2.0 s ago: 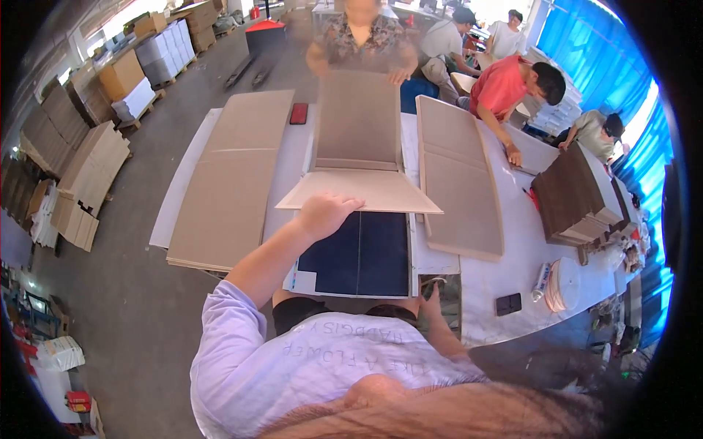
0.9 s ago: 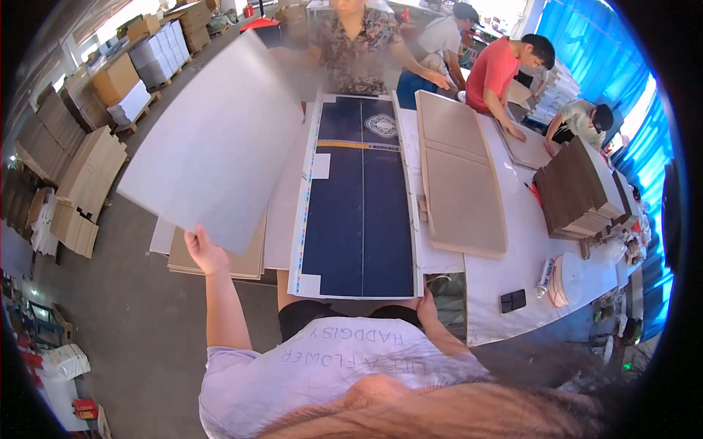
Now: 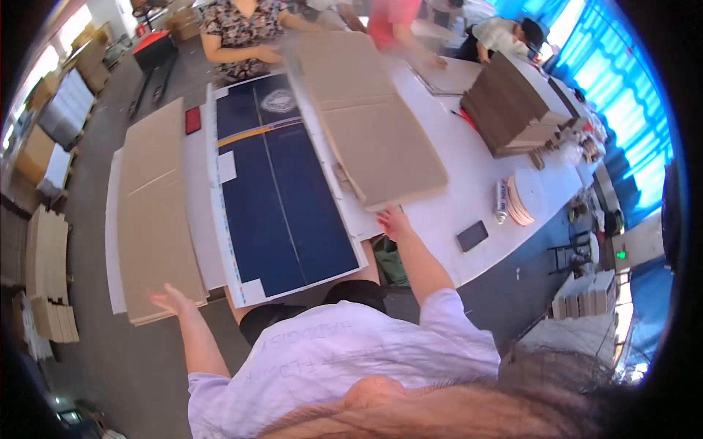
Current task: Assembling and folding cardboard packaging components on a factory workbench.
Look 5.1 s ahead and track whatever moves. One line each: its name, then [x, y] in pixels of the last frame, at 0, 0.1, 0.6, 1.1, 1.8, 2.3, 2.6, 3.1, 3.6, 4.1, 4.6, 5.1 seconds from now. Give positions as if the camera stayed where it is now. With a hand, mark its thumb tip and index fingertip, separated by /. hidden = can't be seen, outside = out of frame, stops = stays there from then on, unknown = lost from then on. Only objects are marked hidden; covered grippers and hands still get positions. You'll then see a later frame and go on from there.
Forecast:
creased brown cardboard cover: [365, 113] [368, 111] [366, 108] [308, 130] [255, 146] [253, 167] [260, 164] [261, 172] [263, 176] [269, 170] [267, 165] [273, 157]
left hand: [168, 280]/[162, 280] [200, 251]/[192, 246] [381, 185]/[348, 173] [296, 220]/[276, 210] [216, 241]/[219, 235] [225, 266]/[230, 263] [231, 265]/[232, 262] [244, 277]/[243, 264] [259, 266]/[245, 248] [243, 269]/[225, 254] [249, 268]/[231, 252] [258, 264]/[237, 250]
right hand: [389, 203]/[385, 208] [388, 199]/[383, 205] [396, 187]/[396, 193] [326, 223]/[323, 224] [368, 196]/[371, 187] [351, 234]/[341, 231] [356, 236]/[344, 229] [359, 245]/[348, 239] [351, 252]/[351, 240] [349, 229]/[356, 205] [351, 234]/[356, 208] [344, 235]/[350, 212]

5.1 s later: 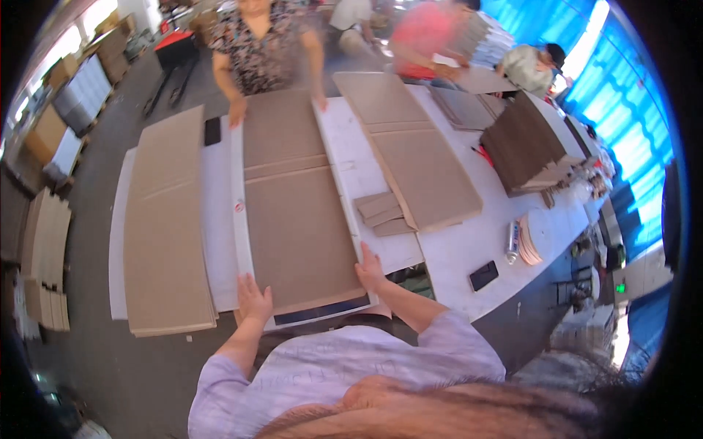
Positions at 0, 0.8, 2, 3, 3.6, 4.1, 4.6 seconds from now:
creased brown cardboard cover: [292, 187] [283, 198] [293, 176] [287, 168] [269, 171] [268, 148] [267, 129]
left hand: [266, 290]/[245, 274] [247, 296]/[226, 278] [208, 250]/[204, 246] [191, 233]/[182, 231] [198, 232]/[195, 234] [187, 174]/[186, 176] [204, 169]/[204, 162]
right hand: [354, 266]/[362, 243] [327, 299]/[322, 280] [369, 235]/[368, 226] [382, 202]/[388, 199] [391, 200]/[395, 198] [332, 163]/[328, 155] [240, 161]/[249, 152]

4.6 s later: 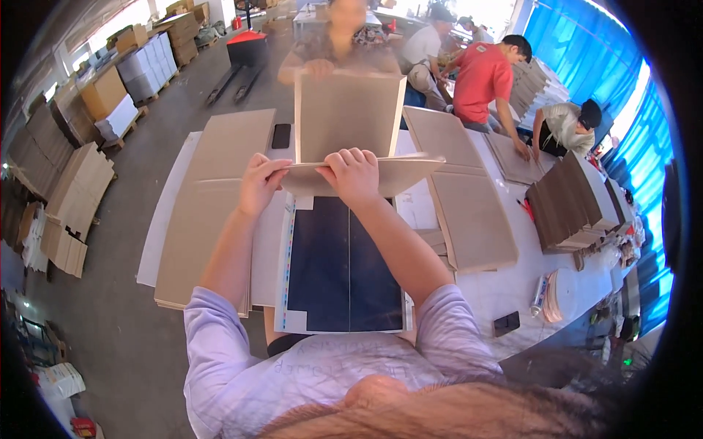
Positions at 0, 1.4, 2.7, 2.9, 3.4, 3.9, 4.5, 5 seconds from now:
creased brown cardboard cover: [351, 148] [351, 161] [346, 198] [346, 194] [320, 110] [214, 198] [218, 190] [218, 190]
creased brown cardboard cover: [461, 180] [461, 180] [461, 180] [461, 180] [461, 180] [461, 180] [444, 175] [449, 170]
left hand: [285, 169]/[286, 162] [358, 168]/[357, 165] [338, 293]/[347, 282] [338, 282]/[348, 272] [265, 253]/[270, 249] [196, 293]/[201, 288] [202, 292]/[197, 286] [391, 274]/[390, 264]
right hand: [322, 170]/[333, 165] [431, 181]/[426, 176] [412, 294]/[411, 275] [433, 295]/[444, 273] [423, 303]/[431, 291] [420, 306]/[432, 291] [464, 271]/[458, 275] [482, 256]/[480, 258]

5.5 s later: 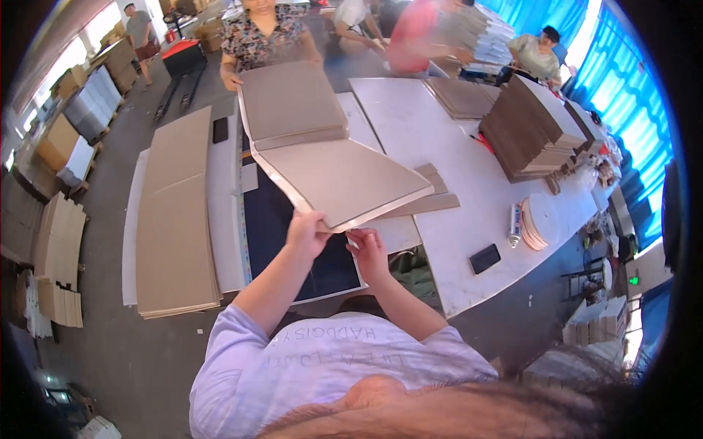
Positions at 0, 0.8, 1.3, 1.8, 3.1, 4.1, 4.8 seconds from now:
creased brown cardboard cover: [310, 147] [283, 185] [287, 188] [283, 192] [290, 183] [285, 188] [280, 167]
left hand: [323, 215]/[314, 198] [250, 282]/[245, 263] [258, 293]/[257, 290] [270, 287]/[260, 266] [269, 270]/[250, 255] [242, 290]/[229, 275] [218, 248]/[220, 237]
right hand: [373, 234]/[364, 232] [362, 261]/[362, 256] [366, 266]/[365, 240] [360, 270]/[363, 258] [355, 249]/[362, 226] [335, 296]/[333, 288] [378, 224]/[375, 201]

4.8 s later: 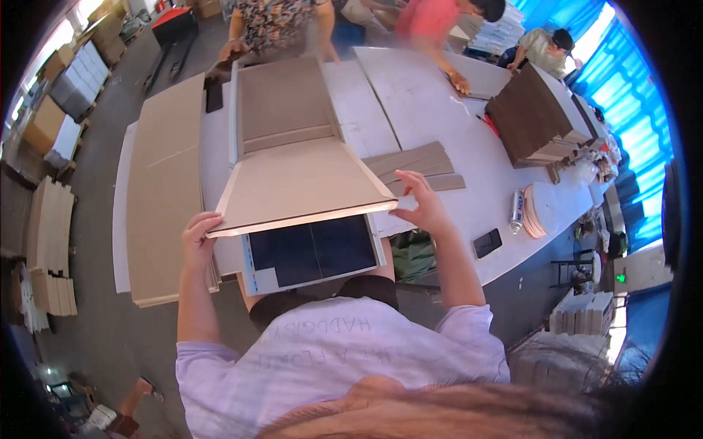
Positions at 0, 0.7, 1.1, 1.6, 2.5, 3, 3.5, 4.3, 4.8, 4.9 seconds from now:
creased brown cardboard cover: [290, 143] [290, 134] [288, 135] [294, 131] [274, 142] [273, 139] [267, 110] [268, 110] stops
left hand: [217, 231]/[219, 220] [204, 203]/[195, 197] [201, 202]/[192, 197] [198, 202]/[189, 200] [204, 200]/[197, 201] [192, 163]/[190, 167] [188, 131]/[187, 136] [203, 138]/[198, 133] [207, 128]/[202, 119] [219, 119]/[214, 108]
right hand: [393, 208]/[392, 184] [390, 178]/[395, 171] [393, 172]/[399, 166] [392, 172]/[400, 166] [401, 167]/[403, 166] [397, 129]/[400, 130] [247, 135]/[234, 119] [226, 128]/[237, 120] [277, 123]/[263, 105] [274, 121]/[264, 102]

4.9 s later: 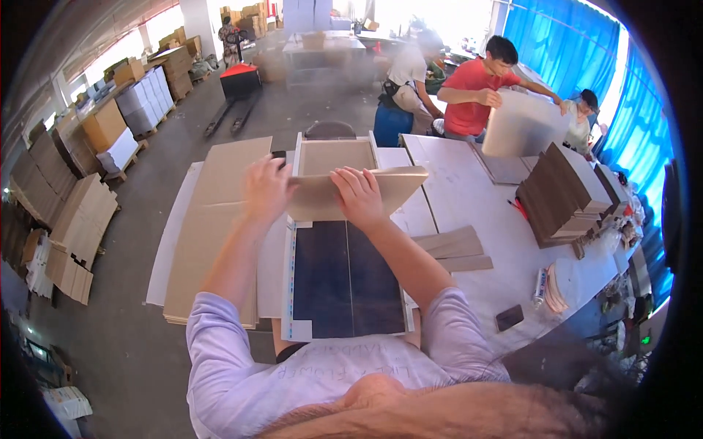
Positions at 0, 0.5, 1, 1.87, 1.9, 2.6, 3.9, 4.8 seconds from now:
creased brown cardboard cover: [341, 181] [340, 181] [345, 184] [342, 212] [342, 211] [342, 221] stops
left hand: [295, 181]/[293, 171] [321, 178]/[316, 176] [317, 187]/[304, 187] [315, 262]/[311, 255] [315, 267]/[311, 259] [300, 304]/[301, 293] [292, 319]/[280, 301] [280, 312]/[266, 298]
right hand: [339, 192]/[334, 175] [362, 187]/[358, 168] [396, 188]/[391, 183] [384, 274]/[383, 237] [374, 278]/[371, 246] [405, 297]/[402, 281] [403, 311]/[409, 293] [434, 299]/[439, 291]

